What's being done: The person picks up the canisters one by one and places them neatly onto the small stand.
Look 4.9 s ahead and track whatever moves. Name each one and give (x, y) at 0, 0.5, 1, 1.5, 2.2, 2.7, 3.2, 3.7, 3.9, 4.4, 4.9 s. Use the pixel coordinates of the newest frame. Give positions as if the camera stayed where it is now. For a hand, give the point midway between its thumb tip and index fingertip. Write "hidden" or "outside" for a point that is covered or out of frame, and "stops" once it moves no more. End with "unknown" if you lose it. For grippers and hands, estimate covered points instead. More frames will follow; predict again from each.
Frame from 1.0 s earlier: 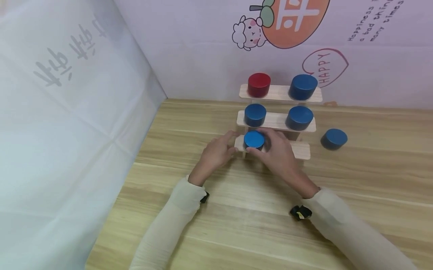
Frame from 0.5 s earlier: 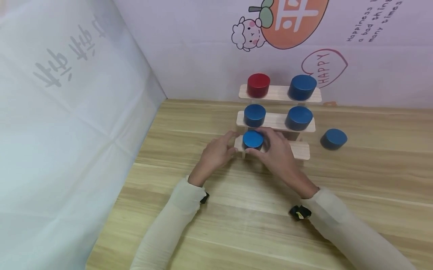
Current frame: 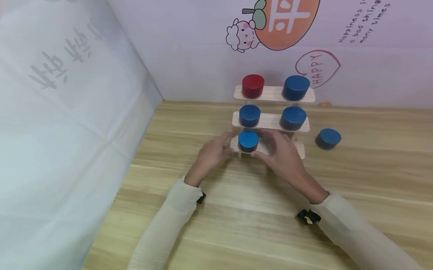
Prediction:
right hand: (261, 142) (270, 145) (279, 147) (297, 146) (333, 143) (348, 144) (356, 144) (360, 140) (357, 138) (351, 136) (342, 134)

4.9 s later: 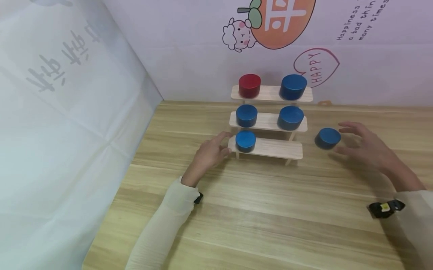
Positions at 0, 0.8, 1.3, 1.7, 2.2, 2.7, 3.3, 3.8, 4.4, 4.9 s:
blue round canister: (327, 138) (326, 139) (328, 139) (332, 141) (334, 140) (329, 139) (319, 143) (306, 146) (294, 147) (290, 147)
right hand: (341, 134) (328, 136) (329, 136) (335, 137) (337, 137) (332, 136) (321, 141) (309, 145) (296, 146) (292, 145)

